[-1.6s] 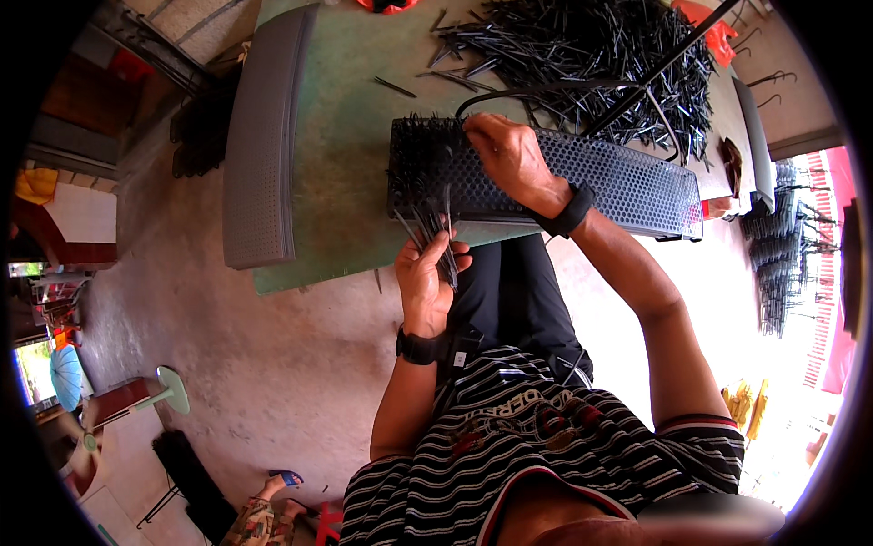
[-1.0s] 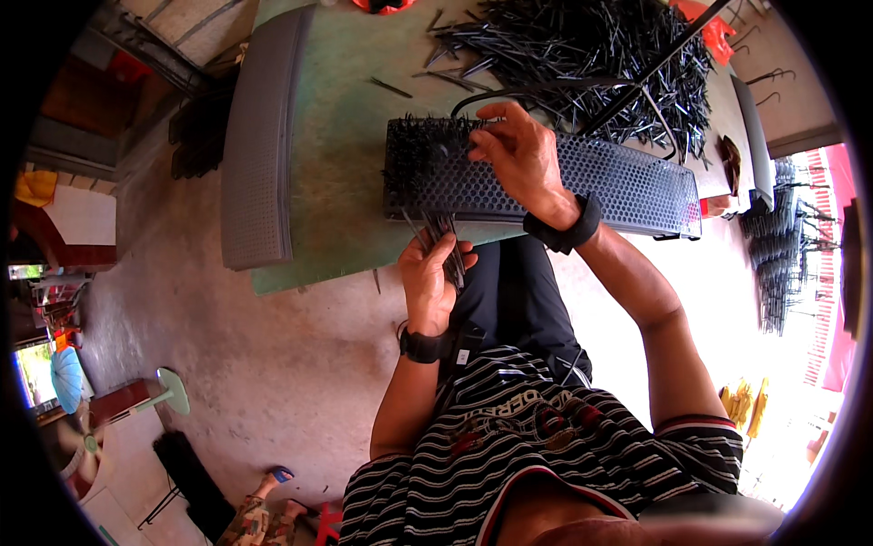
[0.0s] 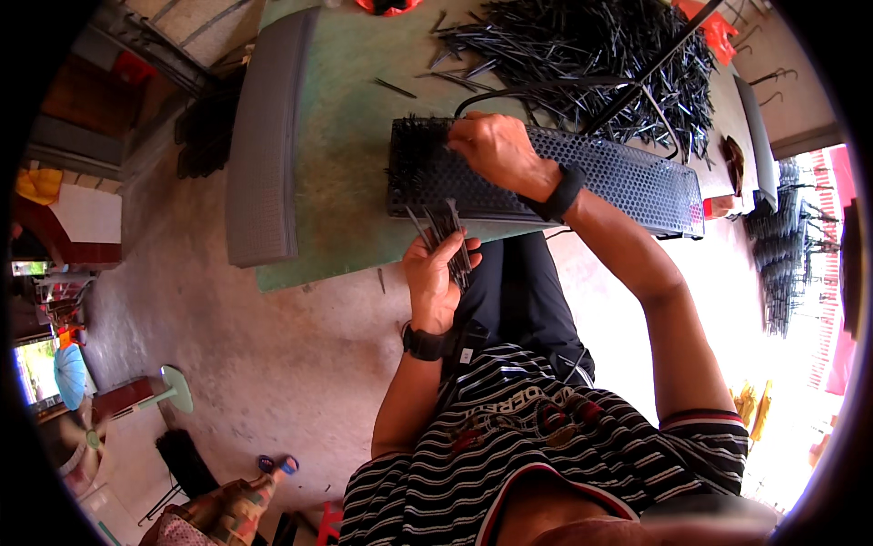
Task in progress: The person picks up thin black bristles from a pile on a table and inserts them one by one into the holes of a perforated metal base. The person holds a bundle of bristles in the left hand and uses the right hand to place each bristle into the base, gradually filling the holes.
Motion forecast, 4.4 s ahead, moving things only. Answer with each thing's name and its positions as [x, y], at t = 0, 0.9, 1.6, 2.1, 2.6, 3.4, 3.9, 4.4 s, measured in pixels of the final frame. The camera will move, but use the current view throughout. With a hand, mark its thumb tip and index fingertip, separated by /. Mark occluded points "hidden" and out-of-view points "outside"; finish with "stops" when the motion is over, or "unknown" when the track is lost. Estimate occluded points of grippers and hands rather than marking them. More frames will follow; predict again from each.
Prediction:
bundle of thin black bristles: [445, 240] [438, 243] [441, 242] [439, 244] [438, 243] [436, 244] [427, 247] [428, 244]
left hand: [457, 232]/[454, 227] [449, 237]/[448, 228] [450, 236]/[446, 227] [449, 237]/[443, 228] [451, 231]/[444, 220] [455, 246]/[455, 236] [438, 239]/[436, 228] [438, 236]/[435, 227]
right hand: [455, 143]/[458, 138] [458, 137]/[460, 130] [465, 139]/[471, 128] [455, 156]/[450, 147] [486, 275]/[465, 262] [482, 141]/[481, 129] [460, 145]/[457, 128] [446, 191]/[448, 178]

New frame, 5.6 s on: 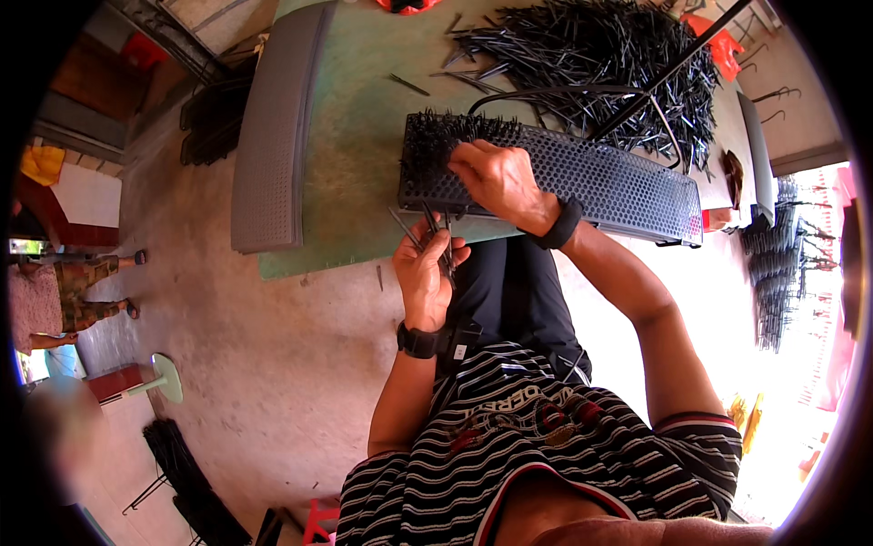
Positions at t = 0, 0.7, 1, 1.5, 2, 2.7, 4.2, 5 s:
left hand: [442, 230]/[437, 217] [445, 231]/[444, 220] [445, 233]/[444, 223] [452, 233]/[449, 224] [442, 234]/[440, 226] [461, 235]/[464, 228] [445, 231]/[448, 225] [444, 236]/[442, 226]
right hand: [454, 172]/[463, 164] [461, 157]/[462, 143] [453, 168]/[455, 162] [460, 181]/[461, 166] [453, 165]/[455, 161] [458, 210]/[461, 215] [476, 165]/[478, 149] [449, 172]/[446, 168]

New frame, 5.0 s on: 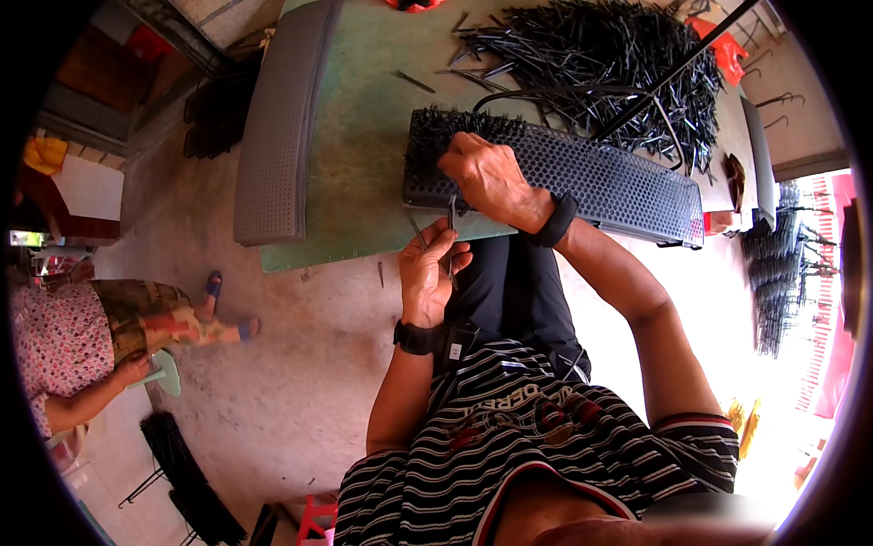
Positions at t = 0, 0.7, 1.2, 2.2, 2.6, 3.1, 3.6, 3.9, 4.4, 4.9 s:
bundle of thin black bristles: [445, 235] [451, 236] [449, 230] [462, 219] [451, 218] [447, 217] [451, 215] [460, 203] [471, 200] [467, 202]
single thin black bristle: hidden hidden hidden [487, 202] [508, 123] [485, 126] hidden hidden hidden hidden
single thin black bristle: hidden hidden hidden hidden hidden hidden hidden [498, 206] [517, 122] [496, 123]
left hand: [447, 231]/[445, 222] [460, 226]/[464, 215] [458, 224]/[462, 212] [484, 215]/[483, 204] [467, 213]/[473, 201] [467, 214]/[469, 202] [475, 214]/[470, 199] [489, 210]/[479, 189] [486, 207]/[498, 203] [474, 209]/[496, 204]
right hand: [454, 167]/[450, 164] [511, 131]/[516, 116] [496, 130]/[495, 118] [486, 174]/[493, 173] [515, 116]/[518, 109] [493, 128]/[498, 122] [486, 129]/[493, 124] [494, 189]/[501, 185] [525, 114]/[528, 105] [506, 126]/[508, 118]

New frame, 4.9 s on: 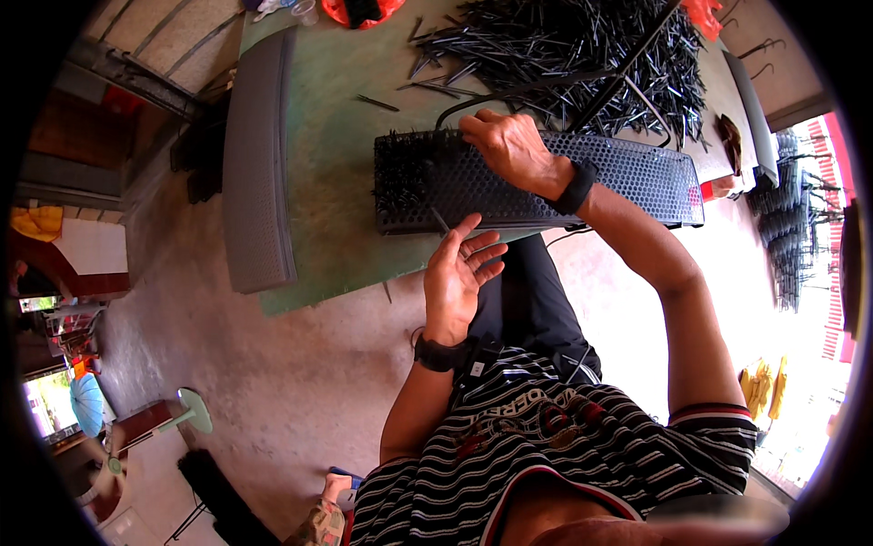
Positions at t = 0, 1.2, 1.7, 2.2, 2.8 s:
left hand: [451, 231]/[476, 219] [444, 244]/[474, 228] [426, 264]/[443, 243] [369, 255]/[379, 230] [188, 244]/[203, 201]
right hand: [472, 137]/[473, 129] [482, 274]/[462, 262] [417, 201]/[410, 186] [418, 208]/[409, 195] [410, 196]/[407, 190]

